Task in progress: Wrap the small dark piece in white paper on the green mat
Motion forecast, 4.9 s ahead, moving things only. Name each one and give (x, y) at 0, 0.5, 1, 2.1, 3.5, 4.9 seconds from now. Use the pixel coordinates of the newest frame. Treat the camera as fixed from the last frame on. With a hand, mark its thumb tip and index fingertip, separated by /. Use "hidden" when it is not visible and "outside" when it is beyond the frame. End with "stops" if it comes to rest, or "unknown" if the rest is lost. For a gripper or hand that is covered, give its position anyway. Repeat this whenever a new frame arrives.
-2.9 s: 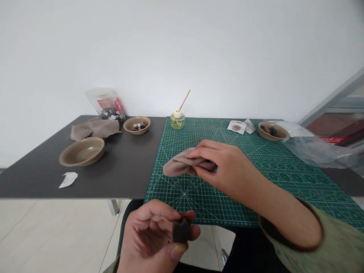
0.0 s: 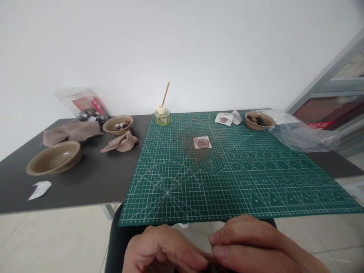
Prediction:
small dark piece: hidden hidden (235, 239) (204, 141) stops

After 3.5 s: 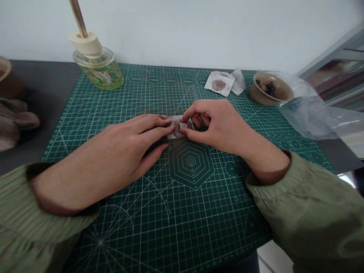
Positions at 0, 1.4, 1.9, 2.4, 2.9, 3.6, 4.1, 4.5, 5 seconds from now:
small dark piece: (184, 127) (185, 128) (178, 126) (177, 128) (183, 128) (179, 130) (176, 123) (173, 128) (174, 133)
left hand: (171, 147)/(180, 134) (168, 145)/(182, 132) (164, 149)/(175, 128) (159, 147)/(179, 127) (156, 145)/(174, 132) (157, 147)/(176, 134) (167, 143)/(174, 127) (172, 134)/(172, 125) (167, 137)/(168, 128)
right hand: (181, 130)/(181, 125) (181, 132)/(180, 127) (177, 129)/(177, 125) (177, 129)/(176, 125) (180, 131)/(178, 126) (179, 131)/(177, 127) (171, 134)/(173, 123) (176, 150)/(177, 122) (176, 151)/(177, 130)

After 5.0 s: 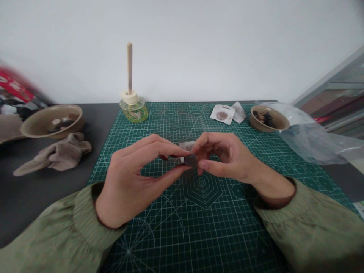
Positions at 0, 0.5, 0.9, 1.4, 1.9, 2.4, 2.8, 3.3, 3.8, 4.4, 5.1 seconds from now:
small dark piece: (191, 160) (191, 160) (191, 165) (194, 166) (194, 167) (196, 167) (194, 168) (193, 161) (192, 159) stops
left hand: (186, 163)/(188, 158) (188, 165)/(191, 160) (188, 168)/(193, 163) (190, 170)/(194, 163) (191, 170)/(195, 163) (192, 172)/(197, 164) (191, 170)/(194, 164) (195, 172)/(197, 161) (195, 171)/(196, 160) (194, 171)/(195, 161) (192, 168)/(196, 151)
right hand: (192, 173)/(192, 158) (189, 180)/(196, 164) (187, 175)/(197, 168) (191, 171)/(202, 171) (190, 175)/(202, 172) (192, 167)/(203, 172) (189, 173)/(201, 172) (189, 172)/(203, 169) (189, 164)/(198, 163) (192, 154)/(197, 161) (188, 169)/(196, 158)

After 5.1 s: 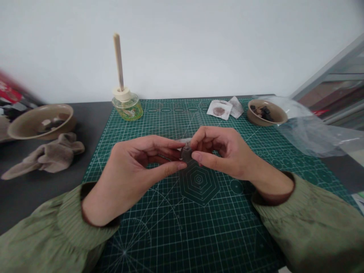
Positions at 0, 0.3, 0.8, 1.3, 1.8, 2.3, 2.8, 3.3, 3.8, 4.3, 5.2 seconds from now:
small dark piece: (187, 154) (187, 155) (187, 155) (187, 156) (188, 156) (188, 157) (189, 158) (195, 148) (188, 149) stops
left hand: (187, 165)/(190, 147) (187, 167)/(189, 150) (187, 166)/(187, 153) (188, 166)/(187, 153) (188, 168)/(188, 153) (187, 171)/(189, 153) (189, 169)/(190, 153) (177, 158)/(182, 146) (178, 163)/(182, 150) (178, 164)/(183, 151) (178, 164)/(184, 154)
right hand: (182, 167)/(191, 155) (182, 168)/(192, 156) (183, 170)/(193, 158) (183, 171)/(193, 158) (183, 170)/(194, 158) (183, 170)/(195, 158) (184, 170)/(195, 159) (196, 151)/(198, 149) (191, 152)/(186, 147) (188, 151)/(188, 147) (186, 151)/(187, 148)

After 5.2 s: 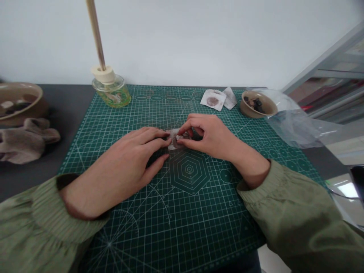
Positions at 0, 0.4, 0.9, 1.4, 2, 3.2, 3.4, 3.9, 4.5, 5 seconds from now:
small dark piece: (179, 138) (178, 139) (178, 144) (177, 134) (177, 148) (180, 156) (181, 157) stops
left hand: (168, 155)/(174, 145) (167, 155)/(175, 146) (166, 155)/(176, 146) (171, 152)/(173, 135) (172, 155)/(174, 147) (180, 170)/(179, 151) (183, 168)/(180, 153) (184, 167)/(179, 154) (184, 171)/(178, 156) (185, 172)/(179, 158)
right hand: (177, 142)/(178, 139) (176, 142)/(178, 139) (176, 145)/(177, 142) (171, 149)/(175, 137) (180, 168)/(178, 142) (184, 175)/(185, 147) (185, 177)/(185, 147) stops

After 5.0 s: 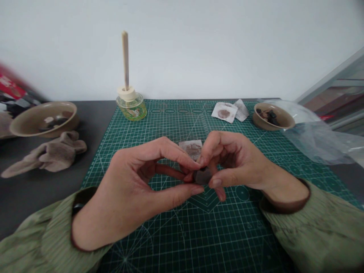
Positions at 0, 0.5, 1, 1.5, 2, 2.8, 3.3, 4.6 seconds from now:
small dark piece: (202, 176) (202, 175) (201, 174) (201, 173) (196, 147) (194, 150) (194, 150) (198, 148)
left hand: (205, 189)/(202, 176) (202, 186)/(200, 174) (198, 183)/(198, 173) (198, 182)/(198, 171) (181, 160)/(186, 143) (183, 170)/(189, 153) (183, 172)/(188, 155) (186, 170)/(188, 155)
right hand: (206, 197)/(204, 165) (207, 198)/(205, 165) (208, 199)/(207, 164) (204, 194)/(205, 164) (194, 154)/(193, 147) stops

